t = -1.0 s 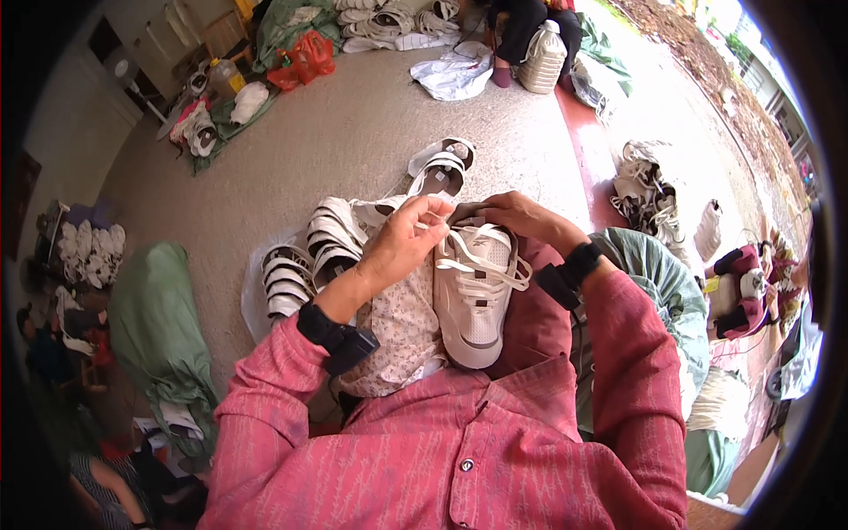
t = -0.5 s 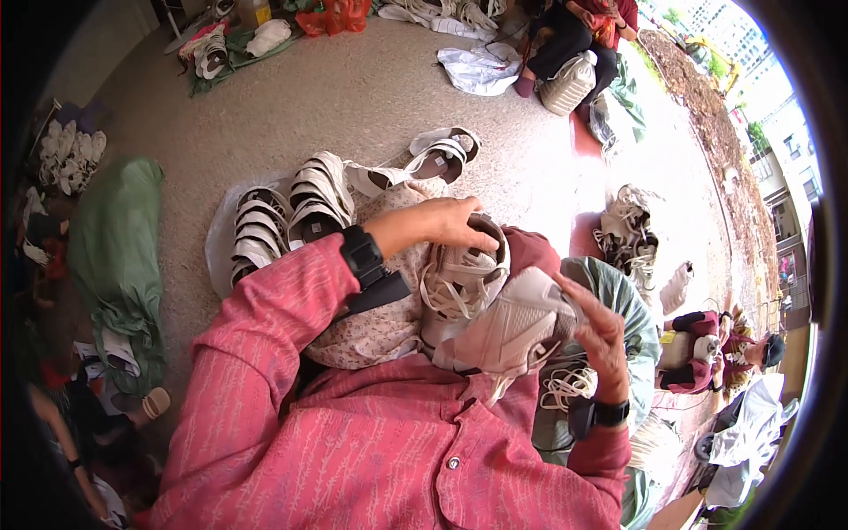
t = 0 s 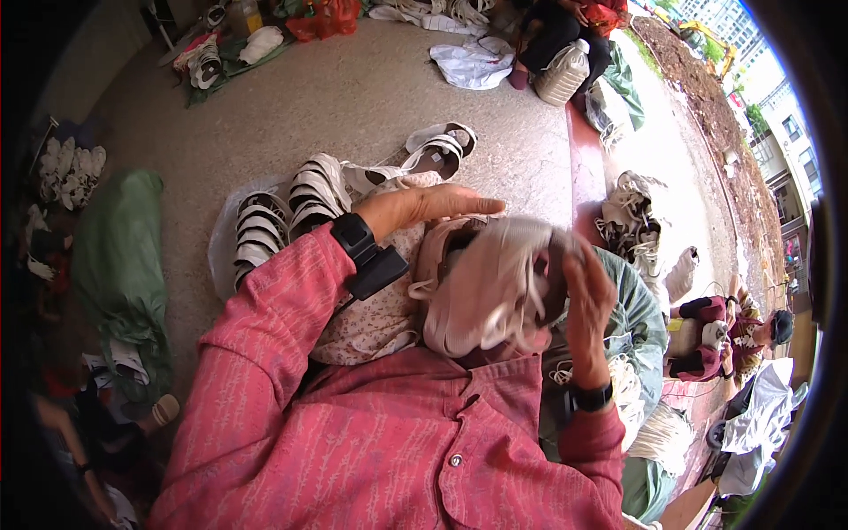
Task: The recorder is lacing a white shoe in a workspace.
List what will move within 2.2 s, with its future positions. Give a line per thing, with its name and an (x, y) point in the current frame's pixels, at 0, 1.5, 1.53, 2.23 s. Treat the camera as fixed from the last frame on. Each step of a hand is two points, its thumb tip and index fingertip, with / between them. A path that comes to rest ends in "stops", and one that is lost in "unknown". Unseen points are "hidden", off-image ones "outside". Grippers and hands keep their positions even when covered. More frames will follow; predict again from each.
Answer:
white laced shoe upper: (493, 286) (512, 365) (512, 364) (510, 349)
stack of white shoe uppers: (440, 258) (457, 275) (456, 276) (454, 240)
left hand: (494, 221)/(484, 217) (481, 237)/(483, 226) (480, 240)/(482, 227) (438, 196)/(455, 173)
right hand: (570, 256)/(573, 232) (544, 370)/(565, 329) (544, 368)/(565, 327) (542, 360)/(566, 317)

